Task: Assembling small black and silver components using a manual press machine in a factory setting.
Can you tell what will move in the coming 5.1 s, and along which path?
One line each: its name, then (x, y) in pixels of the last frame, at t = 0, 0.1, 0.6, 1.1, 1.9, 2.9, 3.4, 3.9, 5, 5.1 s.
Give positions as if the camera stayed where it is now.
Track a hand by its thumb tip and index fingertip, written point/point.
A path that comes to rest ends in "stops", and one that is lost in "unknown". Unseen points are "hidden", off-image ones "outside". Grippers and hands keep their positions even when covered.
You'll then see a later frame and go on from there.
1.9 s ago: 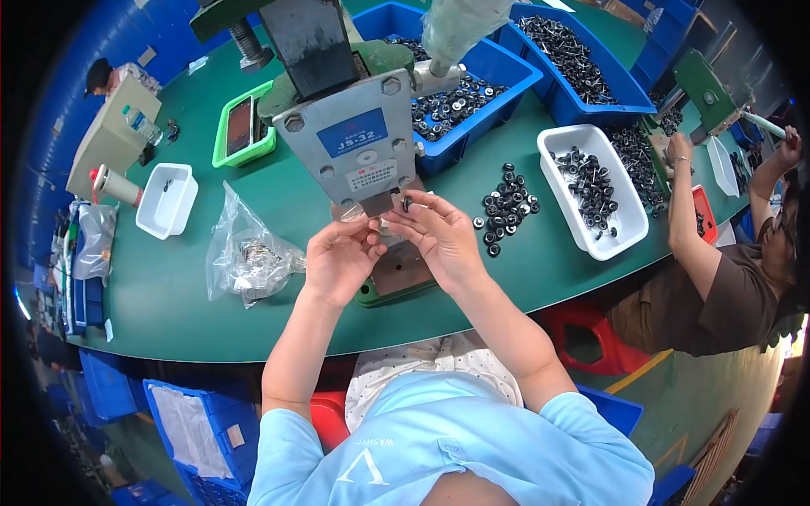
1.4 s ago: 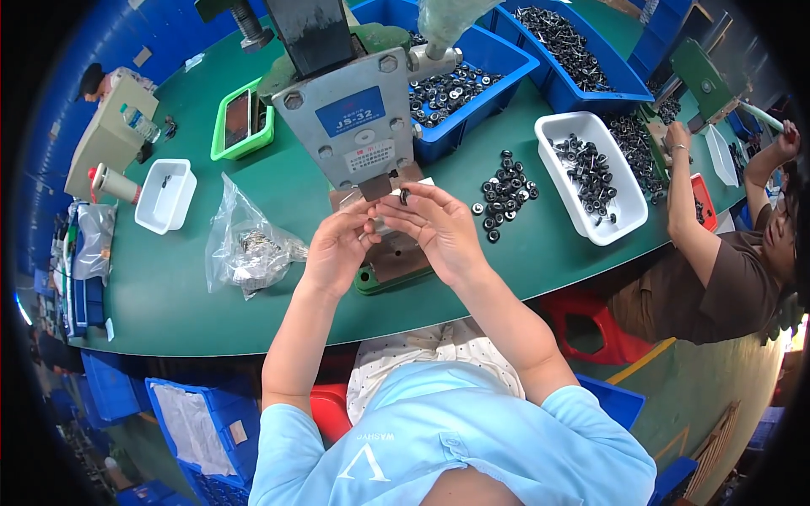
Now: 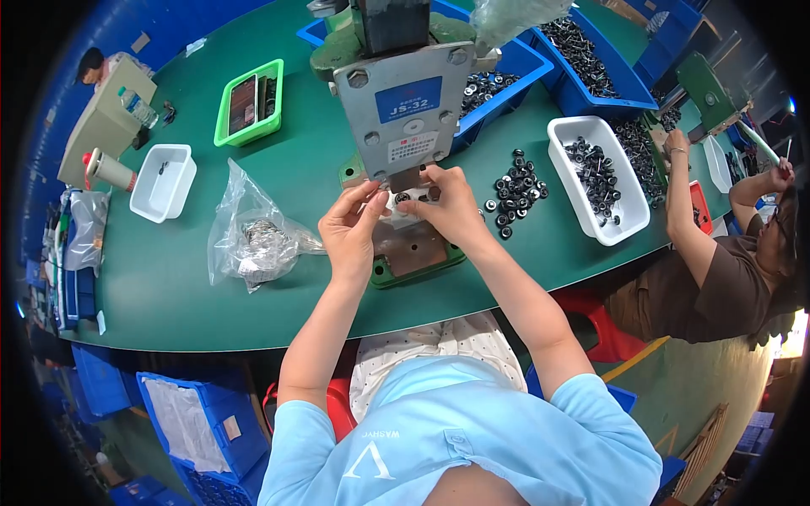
plastic-wrapped press lever with red tip: (513, 18) (513, 18) (513, 18) (513, 18) (513, 18) (513, 18) (536, 43) (605, 146) (628, 79) (630, 91)
small round black cap: (402, 199) (402, 199) (403, 199) (432, 206) (478, 218) (401, 197) stops
left hand: (382, 197)/(377, 179) (382, 195)/(379, 181) (351, 218)/(354, 198) (399, 193)/(400, 186) (399, 186)/(401, 183) (406, 199)/(401, 196) (410, 201)/(397, 200) (413, 198)/(396, 198) (413, 198)/(397, 192) (414, 200)/(397, 189)
right hand: (404, 205)/(414, 180) (403, 211)/(413, 184) (406, 207)/(419, 179) (445, 213)/(444, 198) (455, 216)/(453, 207) (490, 170)/(483, 158) unknown

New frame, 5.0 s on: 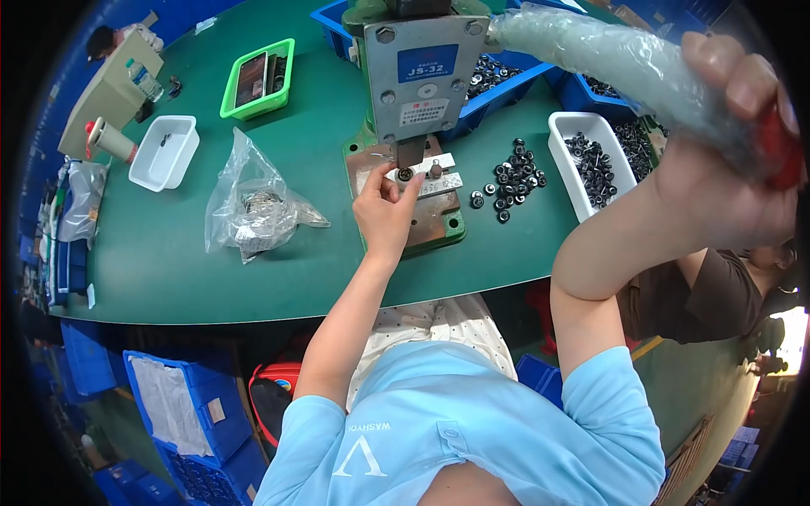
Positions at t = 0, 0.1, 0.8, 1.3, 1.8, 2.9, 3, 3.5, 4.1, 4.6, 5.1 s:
plastic-wrapped press lever with red tip: (626, 66) (627, 73) (599, 119) (581, 128) (569, 127) outside outside (489, 12) stops
small round black cap: hidden hidden hidden hidden hidden hidden hidden hidden (479, 198) (482, 198) (433, 166)
left hand: (414, 176)/(399, 170) (414, 178)/(398, 167) (405, 180)/(389, 171) (398, 184)/(391, 174) (391, 177)/(381, 170) (363, 200)/(361, 187) (365, 196)/(364, 185) (381, 159)/(381, 155) (408, 178)/(408, 173) (393, 161)/(366, 172) (380, 176)/(363, 177)
right hand: (786, 210)/(776, 197) (783, 217)/(770, 203) (727, 298)/(707, 292) (643, 296)/(614, 295) (618, 293)/(593, 292) unknown

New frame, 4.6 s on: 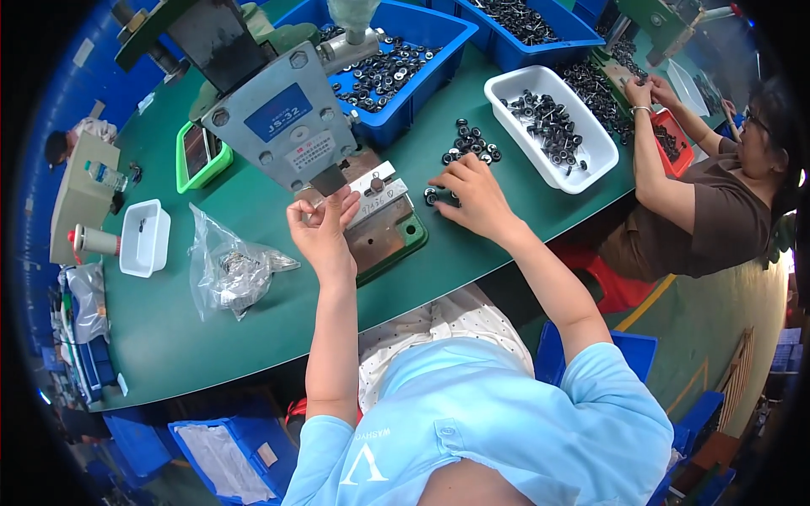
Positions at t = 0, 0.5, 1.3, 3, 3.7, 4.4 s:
plastic-wrapped press lever with red tip: (354, 14) (354, 14) (303, 29) (349, 5) stops
small round black cap: (432, 196) (367, 184) (339, 204) (351, 198) hidden hidden
small round black cap: hidden hidden (418, 197) hidden (427, 186) (343, 201)
left hand: (333, 190)/(312, 208) (325, 208)/(312, 213) (349, 208)/(338, 205) (345, 216)/(346, 211) (340, 189)/(326, 210) (358, 205)/(347, 195)
right hand: (444, 199)/(437, 185) (369, 197)/(369, 179) unknown

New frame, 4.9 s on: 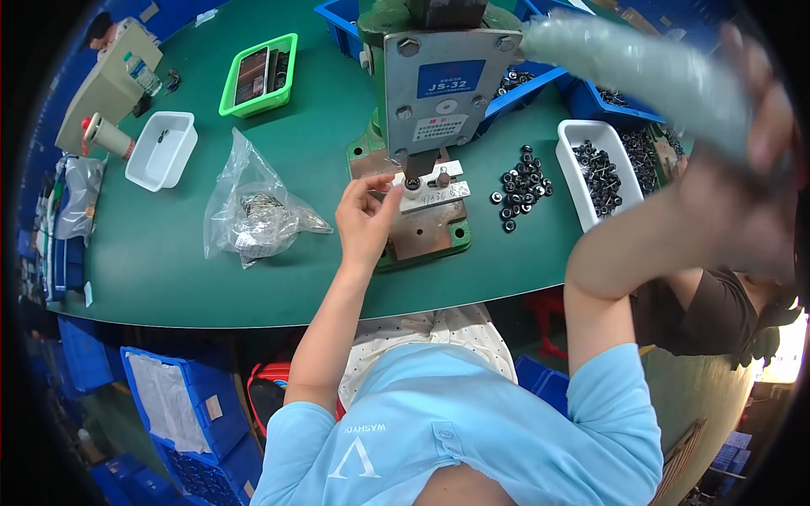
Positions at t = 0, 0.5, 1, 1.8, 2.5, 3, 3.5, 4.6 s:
plastic-wrapped press lever with red tip: (639, 72) (565, 188) (554, 103) (531, 21) (531, 21) (531, 21) hidden (548, 9)
small round black cap: hidden hidden hidden (496, 202) (466, 185) (406, 186) (399, 189) (408, 186)
left hand: (397, 192)/(391, 180) (394, 183)/(397, 175) (364, 153)/(364, 149) (413, 180)/(416, 182) (391, 193)/(372, 186) (410, 192)/(405, 178) (387, 197)/(381, 188) (335, 179)/(341, 174)
right hand: (784, 197)/(772, 150) (632, 391)/(629, 345) unknown

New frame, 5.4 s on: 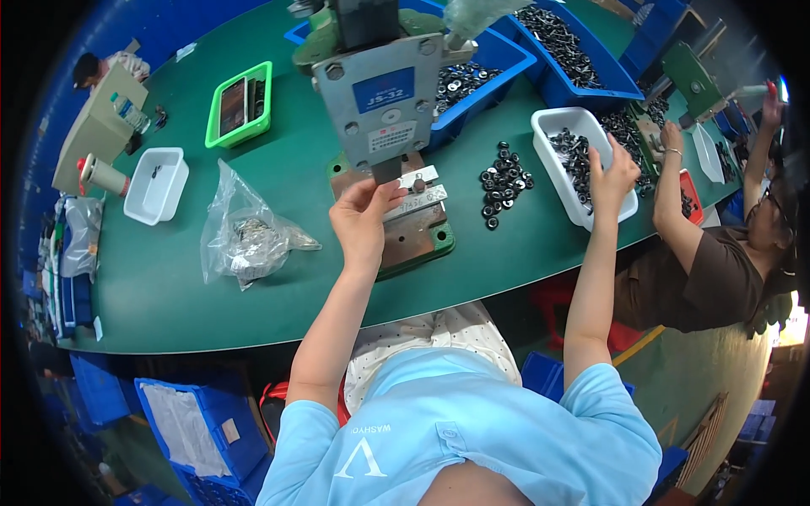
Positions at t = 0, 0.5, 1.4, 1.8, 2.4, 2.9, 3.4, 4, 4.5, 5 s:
plastic-wrapped press lever with red tip: (478, 16) (478, 16) (478, 16) (478, 16) (478, 16) (478, 16) (478, 16) (478, 16) (478, 16) (567, 48)
small round black cap: hidden (487, 178) (466, 180) (418, 186) (433, 187) (426, 187) (453, 183) (404, 191) (385, 193) (387, 192)
left hand: (389, 183)/(390, 180) (389, 188)/(373, 190) (388, 188)/(372, 196) (385, 184)/(366, 189) (374, 198)/(355, 192) (372, 197)/(361, 182) (372, 196)/(359, 192) (353, 203)/(348, 187) (391, 197)/(385, 192) (367, 196)/(362, 189)
right hand: (601, 147)/(609, 139) (496, 186)/(498, 179) (472, 184)/(475, 176) (437, 208)/(432, 206) (441, 183)/(436, 182) (439, 177)/(424, 181) (467, 176)/(452, 183) (411, 198)/(413, 186) (563, 57)/(551, 34) (785, 187)/(759, 152)

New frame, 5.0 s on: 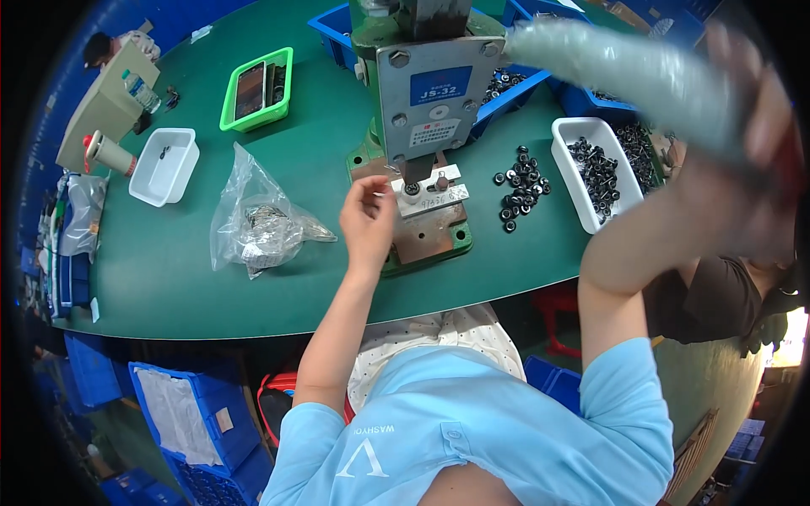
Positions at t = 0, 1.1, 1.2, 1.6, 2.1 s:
plastic-wrapped press lever with red tip: (626, 72) (553, 15) (549, 12) (538, 15) (538, 15)
left hand: (390, 189)/(385, 183) (391, 146)/(401, 143) (389, 151)/(396, 146) (341, 158)/(348, 153) (388, 186)/(390, 175)

